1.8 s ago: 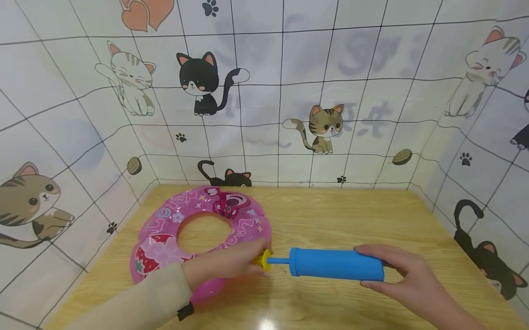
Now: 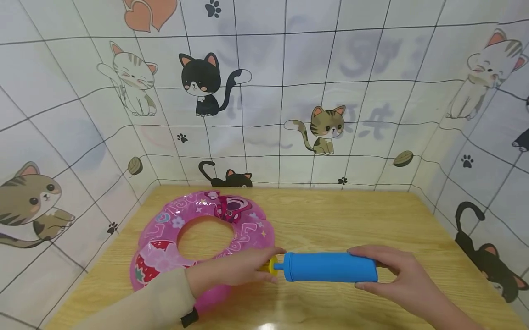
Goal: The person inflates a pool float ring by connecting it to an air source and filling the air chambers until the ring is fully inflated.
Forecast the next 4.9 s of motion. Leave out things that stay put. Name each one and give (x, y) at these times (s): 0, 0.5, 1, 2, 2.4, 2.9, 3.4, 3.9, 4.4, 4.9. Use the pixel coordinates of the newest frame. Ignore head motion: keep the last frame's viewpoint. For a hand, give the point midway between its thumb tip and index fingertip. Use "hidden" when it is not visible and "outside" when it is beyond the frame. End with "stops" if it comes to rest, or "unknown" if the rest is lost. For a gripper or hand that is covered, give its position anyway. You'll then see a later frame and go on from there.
blue hand pump with yellow nozzle: (322, 267) (321, 267) (355, 269) (317, 268) (305, 268) (327, 270) (348, 271) (323, 269) (308, 268) (340, 271)
pink inflatable pool ring: (203, 204) (203, 205) (199, 199) (196, 197) (199, 199) (197, 198) (195, 195) (197, 196) stops
left hand: (286, 266) (285, 269) (267, 268) (273, 267) (282, 271) (273, 265) (260, 266) (271, 269) (283, 271) (271, 269)
right hand: (356, 268) (356, 271) (398, 273) (351, 274) (334, 274) (366, 276) (393, 277) (358, 275) (336, 277) (382, 278)

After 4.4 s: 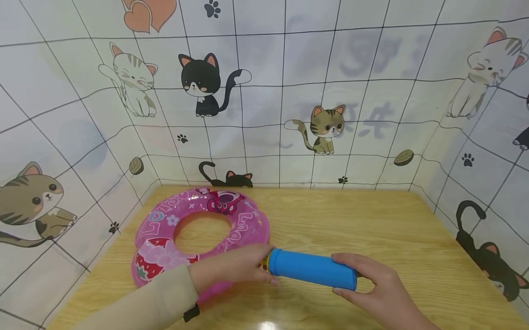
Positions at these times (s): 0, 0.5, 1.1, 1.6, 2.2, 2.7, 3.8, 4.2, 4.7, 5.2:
blue hand pump with yellow nozzle: (308, 268) (339, 270) (346, 276) (314, 267) (311, 269) (346, 270) (311, 267) (319, 266) (348, 271) (336, 270)
left hand: (283, 270) (271, 268) (266, 267) (275, 267) (275, 272) (256, 268) (281, 272) (282, 264) (266, 260) (269, 258)
right hand: (336, 276) (381, 277) (391, 285) (347, 275) (343, 277) (391, 277) (341, 276) (353, 276) (393, 281) (375, 285)

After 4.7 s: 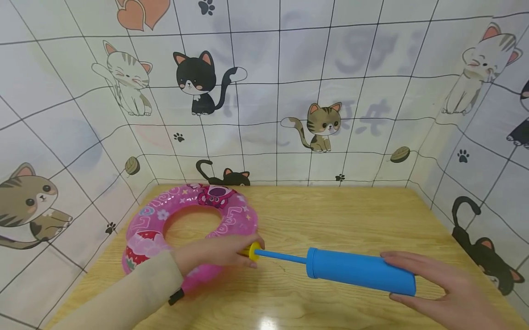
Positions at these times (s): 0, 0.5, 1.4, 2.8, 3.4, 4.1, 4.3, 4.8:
blue hand pump with yellow nozzle: (344, 268) (332, 267) (302, 258) (313, 260) (312, 261) (348, 267) (346, 267) (318, 263)
left hand: (263, 258) (266, 256) (273, 258) (274, 258) (284, 262) (262, 258) (259, 257) (268, 262)
right hand: (389, 277) (371, 282) (333, 267) (345, 268) (344, 268) (395, 279) (391, 281) (353, 272)

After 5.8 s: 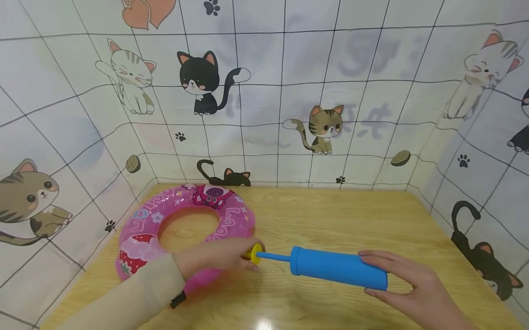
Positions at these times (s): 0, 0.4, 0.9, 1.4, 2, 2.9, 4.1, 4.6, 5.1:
blue hand pump with yellow nozzle: (326, 266) (352, 270) (355, 272) (324, 268) (330, 261) (337, 255) (330, 252) (353, 249) (320, 246)
pink inflatable pool ring: (187, 195) (184, 194) (191, 199) (197, 202) (193, 199) (186, 198) (185, 202) (180, 198) (180, 198)
left hand: (265, 263) (262, 257) (279, 263) (286, 270) (277, 264) (269, 258) (272, 260) (263, 253) (266, 251)
right hand: (367, 277) (398, 283) (397, 284) (357, 275) (371, 267) (378, 259) (370, 255) (400, 253) (357, 249)

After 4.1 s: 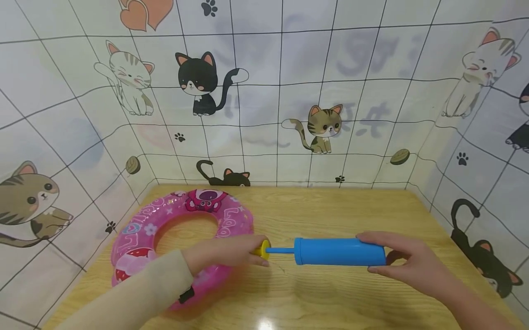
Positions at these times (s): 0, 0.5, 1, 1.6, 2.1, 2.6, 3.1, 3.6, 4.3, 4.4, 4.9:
blue hand pump with yellow nozzle: (329, 251) (351, 248) (319, 245) (297, 244) (316, 244) (342, 247) (326, 249) (299, 246) (308, 245) (313, 244) (338, 247)
pink inflatable pool ring: (184, 203) (179, 198) (180, 198) (182, 199) (181, 198) (179, 197) (177, 196) (178, 200) (177, 200) (175, 199) (171, 198)
left hand: (271, 259) (262, 252) (266, 251) (271, 252) (263, 252) (257, 250) (258, 253) (266, 253) (264, 250) (261, 249) (251, 247)
right hand: (368, 253) (398, 251) (356, 248) (325, 247) (352, 248) (387, 248) (368, 251) (328, 248) (343, 246) (350, 246) (383, 246)

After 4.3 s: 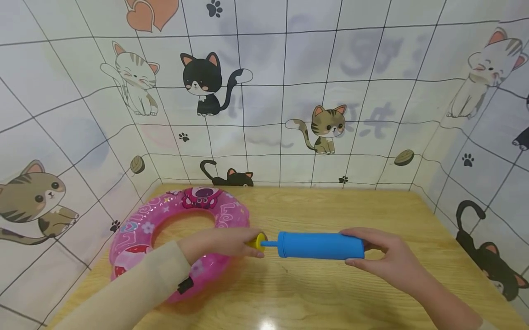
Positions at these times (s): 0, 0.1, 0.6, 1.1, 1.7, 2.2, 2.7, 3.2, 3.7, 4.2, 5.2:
blue hand pump with yellow nozzle: (312, 246) (317, 245) (342, 248) (331, 251) (304, 250) (313, 249) (348, 250) (343, 252) (316, 250) (305, 251) (351, 252)
left hand: (268, 250) (265, 249) (255, 247) (259, 253) (273, 258) (274, 255) (266, 252) (267, 252) (274, 253) (276, 258) (265, 255)
right hand: (347, 247) (354, 247) (388, 247) (372, 250) (336, 250) (348, 251) (394, 252) (385, 254) (349, 249) (335, 252) (395, 255)

